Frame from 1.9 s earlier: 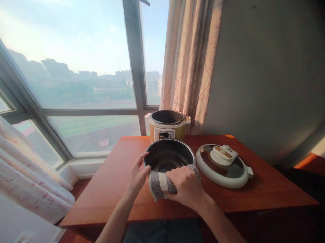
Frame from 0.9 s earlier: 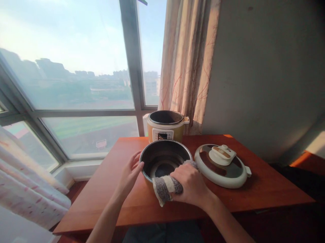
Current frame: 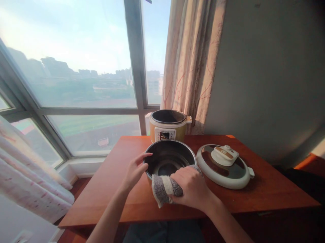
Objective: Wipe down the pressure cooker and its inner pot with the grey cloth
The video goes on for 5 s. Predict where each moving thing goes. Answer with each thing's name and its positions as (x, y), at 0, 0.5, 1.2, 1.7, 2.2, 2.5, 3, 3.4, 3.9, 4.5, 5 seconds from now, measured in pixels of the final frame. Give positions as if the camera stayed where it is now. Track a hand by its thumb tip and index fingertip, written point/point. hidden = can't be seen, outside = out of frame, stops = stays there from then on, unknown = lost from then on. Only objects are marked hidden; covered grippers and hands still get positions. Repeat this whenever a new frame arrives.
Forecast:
grey cloth: (167, 186) (169, 188) (170, 187) (174, 189) (173, 188) (168, 187) (163, 187) (165, 191) (165, 190) (166, 190) (171, 188)
left hand: (147, 166)/(152, 155) (144, 155)/(146, 147) (153, 173)/(152, 164) (149, 167)/(156, 163) (148, 160)/(152, 153) (152, 171)/(153, 159) (147, 170)/(151, 170) (142, 163)/(148, 160) (145, 170)/(148, 160) (147, 172)/(153, 167) (145, 158)/(151, 154)
right hand: (169, 195)/(174, 184) (173, 194)/(174, 183) (173, 192)/(174, 183) (176, 196)/(178, 184) (177, 192)/(178, 182) (170, 193)/(174, 184) (168, 196)/(171, 185) (170, 200)/(171, 187) (170, 200)/(172, 187) (172, 197)/(173, 185) (178, 195)/(176, 183)

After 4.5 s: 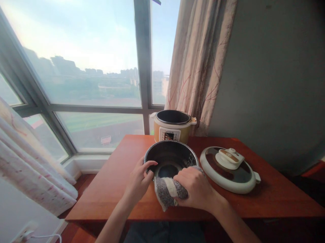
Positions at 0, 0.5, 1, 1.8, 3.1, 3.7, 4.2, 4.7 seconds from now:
grey cloth: (170, 189) (175, 188) (174, 187) (169, 183) (196, 171) (187, 168) (188, 172) (184, 168)
left hand: (151, 171)/(158, 166) (149, 157)/(156, 153) (154, 165)/(149, 155) (153, 162)/(156, 151) (207, 195)/(205, 169) (186, 181)/(187, 175) (192, 181)/(193, 181) (196, 169)/(196, 163)
right hand: (176, 197)/(177, 185) (182, 195)/(180, 183) (178, 195)/(180, 183) (173, 192)/(177, 181) (208, 173)/(201, 168) (201, 162)/(198, 155) (198, 164)/(194, 160) (198, 164)/(195, 159)

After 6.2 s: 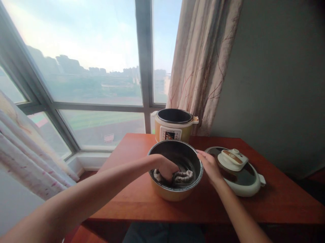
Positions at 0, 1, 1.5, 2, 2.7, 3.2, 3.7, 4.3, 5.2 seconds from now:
grey cloth: (181, 177) (184, 161) (182, 174) (182, 174) (187, 160) (179, 173) (190, 167) (191, 167) (187, 174)
left hand: (170, 184)/(173, 185) (189, 167)/(192, 162) (167, 182)/(175, 185) (169, 185)/(174, 184) (191, 171)/(195, 164) (166, 176)/(173, 182) (186, 175)/(191, 172) (185, 179)/(196, 174) (179, 184)/(183, 184)
right hand: (196, 153)/(193, 150) (199, 161)/(200, 156) (199, 161)/(202, 152) (196, 152)/(197, 146) (193, 173)/(199, 164) (200, 163)/(203, 153) (201, 157)/(197, 153) (201, 155)/(196, 152) (203, 173)/(199, 168)

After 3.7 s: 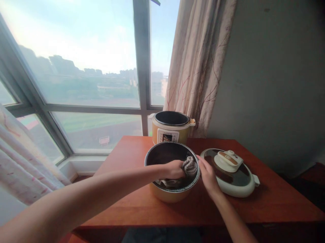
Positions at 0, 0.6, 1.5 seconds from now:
grey cloth: (187, 169) (188, 169) (185, 176)
left hand: (184, 177)/(188, 174) (182, 181)/(193, 176) (177, 187)/(180, 187)
right hand: (198, 159)/(194, 155) (198, 157)/(193, 154) (200, 175)/(196, 170)

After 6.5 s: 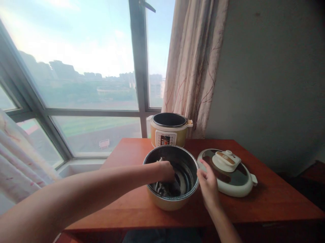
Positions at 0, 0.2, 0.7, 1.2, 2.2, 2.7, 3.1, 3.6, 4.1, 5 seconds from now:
grey cloth: hidden (168, 181) (176, 168) (189, 154) (231, 168) (219, 166) (187, 167) (178, 165) (170, 155) (158, 141)
inner pot with black lining: (171, 177) (171, 177) (171, 178) (171, 178) (170, 177) (159, 171) (159, 167) (160, 166) (156, 163) (158, 165)
right hand: (197, 168)/(199, 159) (197, 168)/(199, 159) (199, 168)/(199, 163) (207, 170)/(201, 161) (254, 167)/(241, 158) (227, 165)/(224, 159) (190, 173)/(192, 163) (175, 183)/(174, 165) (166, 172)/(160, 152) (145, 149)/(145, 137)

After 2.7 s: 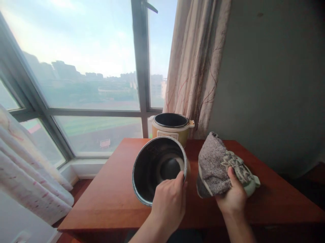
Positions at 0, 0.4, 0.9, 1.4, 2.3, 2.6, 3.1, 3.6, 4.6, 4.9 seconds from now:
grey cloth: (221, 167) (189, 168) (180, 166) (172, 156) (159, 142) (162, 159) (165, 177) (157, 143) (160, 158) (163, 175)
inner pot with black lining: (160, 172) (161, 168) (161, 166) (158, 163) (160, 166) (157, 166) (158, 165) (160, 176) (161, 172) (161, 170)
left hand: (183, 185)/(186, 179) (172, 191)/(174, 177) (168, 189)/(172, 181) (165, 185)/(171, 182) (155, 191)/(157, 198) (153, 184)/(160, 184) (149, 175)/(157, 174) (147, 203)/(154, 191) (147, 200)/(154, 204) (146, 197)/(154, 204)
right hand: (229, 166)/(226, 160) (192, 174)/(194, 164) (176, 184)/(175, 166) (167, 173)/(162, 153) (146, 150)/(146, 138) (157, 185)/(151, 159) (161, 204)/(152, 182) (150, 141)/(150, 142) (151, 182)/(146, 155) (156, 208)/(149, 181)

